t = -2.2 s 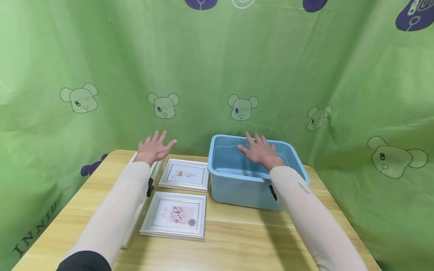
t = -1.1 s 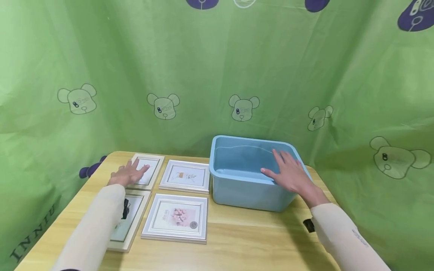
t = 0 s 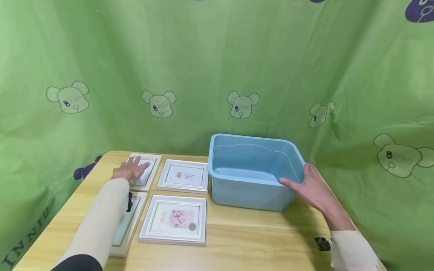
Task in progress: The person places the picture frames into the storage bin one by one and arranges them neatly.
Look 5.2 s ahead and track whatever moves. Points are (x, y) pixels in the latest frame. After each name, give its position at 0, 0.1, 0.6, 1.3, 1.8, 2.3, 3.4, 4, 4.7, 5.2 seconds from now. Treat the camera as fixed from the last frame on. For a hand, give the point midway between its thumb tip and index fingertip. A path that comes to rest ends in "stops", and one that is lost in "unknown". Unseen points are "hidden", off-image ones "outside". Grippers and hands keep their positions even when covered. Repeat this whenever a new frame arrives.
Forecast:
left hand: (156, 159) (158, 157) (163, 154) (155, 158) (149, 160) (145, 162) (141, 160) (145, 146) (144, 141) (146, 137)

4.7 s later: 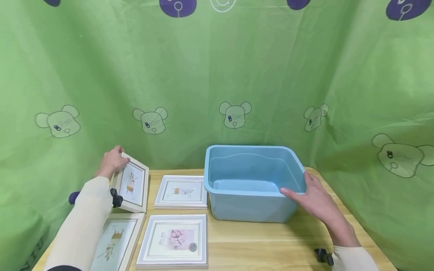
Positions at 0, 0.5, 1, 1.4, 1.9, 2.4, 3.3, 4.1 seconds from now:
cream wooden picture frame with plant print: (131, 184) (130, 183) (130, 185) (128, 187) (134, 172) (147, 159) (188, 142) (213, 143)
left hand: (138, 157) (138, 154) (135, 157) (132, 158) (131, 145) (138, 134) (184, 118) (215, 122)

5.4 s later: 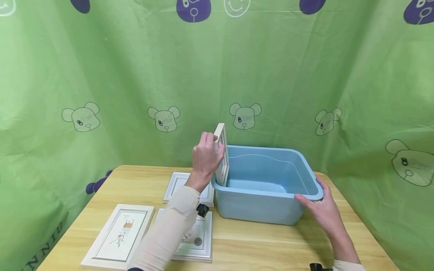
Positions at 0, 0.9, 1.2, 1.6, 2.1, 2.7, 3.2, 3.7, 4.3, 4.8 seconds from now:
cream wooden picture frame with plant print: (222, 156) (223, 162) (223, 164) (223, 166) (223, 166) (222, 166) (220, 165) stops
left hand: (228, 141) (229, 151) (229, 153) (228, 158) (229, 162) (230, 162) (227, 161) (207, 158) (189, 169) (183, 180)

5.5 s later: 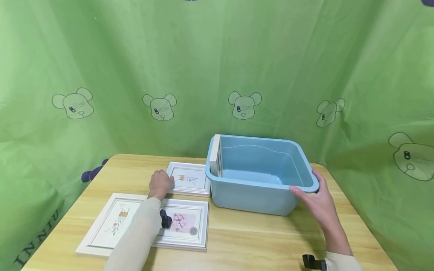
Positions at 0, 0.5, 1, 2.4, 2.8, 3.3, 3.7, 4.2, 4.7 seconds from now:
white ridged picture frame with plant print: (187, 178) (188, 178) (188, 178) (191, 176) (192, 175) (191, 177) (191, 176) (197, 175) (204, 175)
left hand: (180, 178) (178, 177) (176, 173) (180, 166) (180, 166) (179, 167) (180, 164) (184, 159) (188, 155)

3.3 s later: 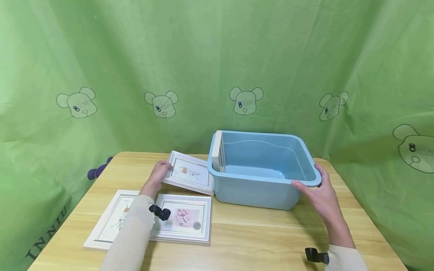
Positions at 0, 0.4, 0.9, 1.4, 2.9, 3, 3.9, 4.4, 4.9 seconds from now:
white ridged picture frame with plant print: (190, 172) (190, 170) (192, 168) (193, 167) (182, 145) (183, 140) (186, 109) (207, 110) (222, 121)
left hand: (182, 164) (182, 160) (186, 156) (190, 152) (184, 127) (183, 122) (178, 97) (201, 95) (221, 104)

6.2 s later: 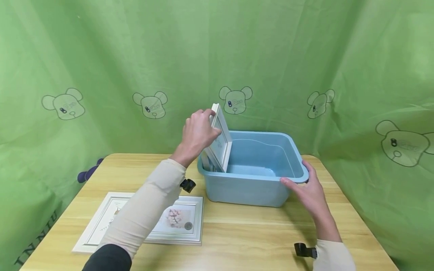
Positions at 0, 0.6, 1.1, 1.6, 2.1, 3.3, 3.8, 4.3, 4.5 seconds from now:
white ridged picture frame with plant print: (220, 140) (219, 142) (218, 145) (217, 148) (216, 151) (216, 155) (218, 155) stops
left hand: (225, 122) (223, 125) (223, 127) (225, 133) (225, 135) (226, 137) stops

